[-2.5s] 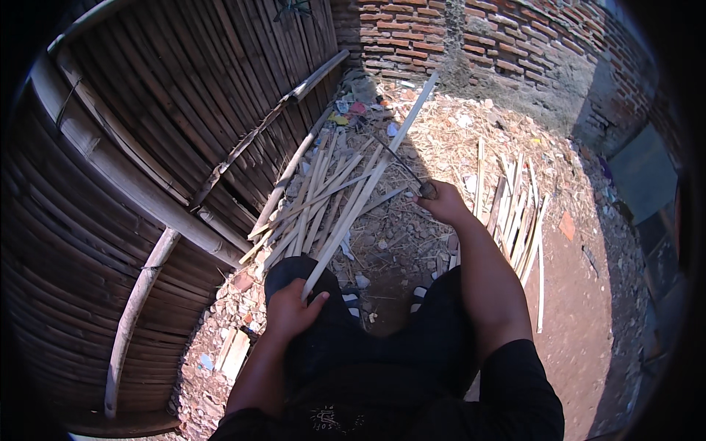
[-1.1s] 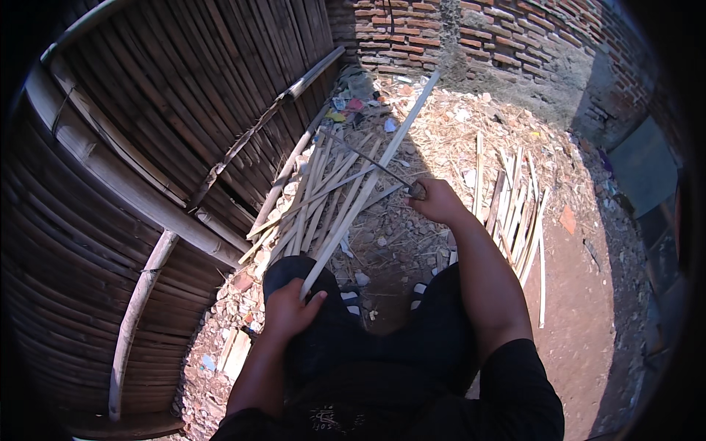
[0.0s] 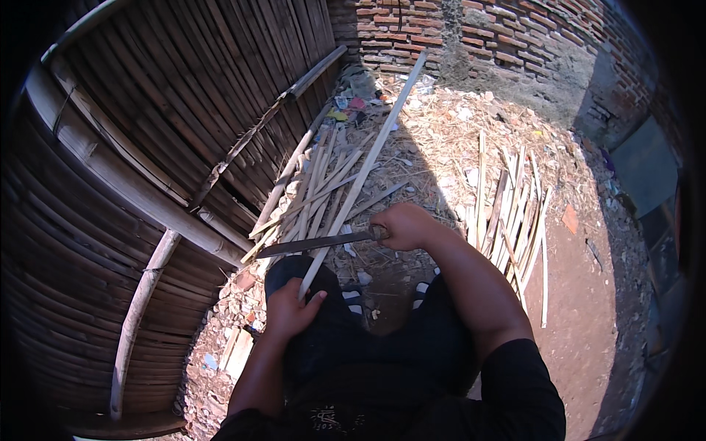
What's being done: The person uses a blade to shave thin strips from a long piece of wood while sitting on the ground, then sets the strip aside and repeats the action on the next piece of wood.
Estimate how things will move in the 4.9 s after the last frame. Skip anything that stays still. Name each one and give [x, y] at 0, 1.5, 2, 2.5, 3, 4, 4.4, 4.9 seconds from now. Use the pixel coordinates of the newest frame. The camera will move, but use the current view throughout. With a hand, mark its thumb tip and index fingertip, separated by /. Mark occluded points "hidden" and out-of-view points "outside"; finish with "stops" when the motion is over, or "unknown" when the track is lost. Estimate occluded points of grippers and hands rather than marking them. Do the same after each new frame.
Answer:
long pale bamboo strip: [365, 171] [371, 181] [367, 173] [372, 180] [371, 178] [375, 182] [369, 178] [382, 183]
machete with dark blade: [324, 241] [323, 251] [344, 191] [378, 159] [322, 251] [381, 164] [339, 212] [413, 147]
right hand: [379, 242]/[380, 226] [381, 250]/[376, 232] [396, 223]/[399, 209] [404, 206]/[411, 194] [380, 243]/[379, 229] [410, 207]/[416, 194] [392, 229]/[396, 214] [417, 192]/[426, 183]

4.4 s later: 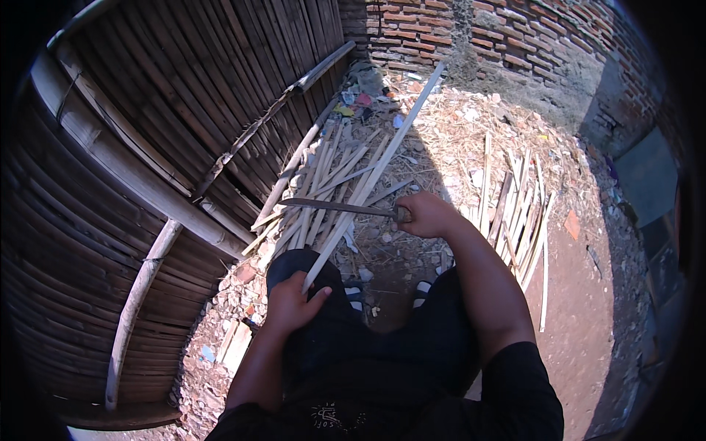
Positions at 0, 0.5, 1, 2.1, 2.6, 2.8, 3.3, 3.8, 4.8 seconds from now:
long pale bamboo strip: [376, 174] [389, 180] [388, 179] [386, 174] [386, 182] [396, 191] [379, 174] [376, 171] [383, 177]
machete with dark blade: [344, 207] [420, 145] [335, 232] [420, 136] [336, 218] [418, 135] [328, 245] [356, 179] [330, 234]
right hand: [397, 226]/[401, 211] [423, 190]/[432, 182] [389, 239]/[393, 221] [430, 183]/[441, 176] [393, 232]/[394, 214] [423, 188]/[434, 181] [387, 241]/[388, 224] [403, 215]/[408, 199] [386, 241]/[387, 221]

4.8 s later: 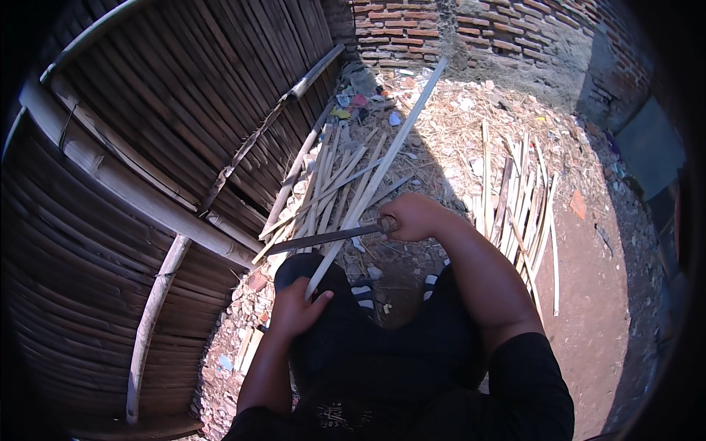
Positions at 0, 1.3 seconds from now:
long pale bamboo strip: [378, 175] [341, 181]
machete with dark blade: [332, 236] [303, 260]
left hand: [330, 295]/[309, 295] [287, 335]/[274, 337]
right hand: [387, 237]/[387, 218] [372, 238]/[371, 224]

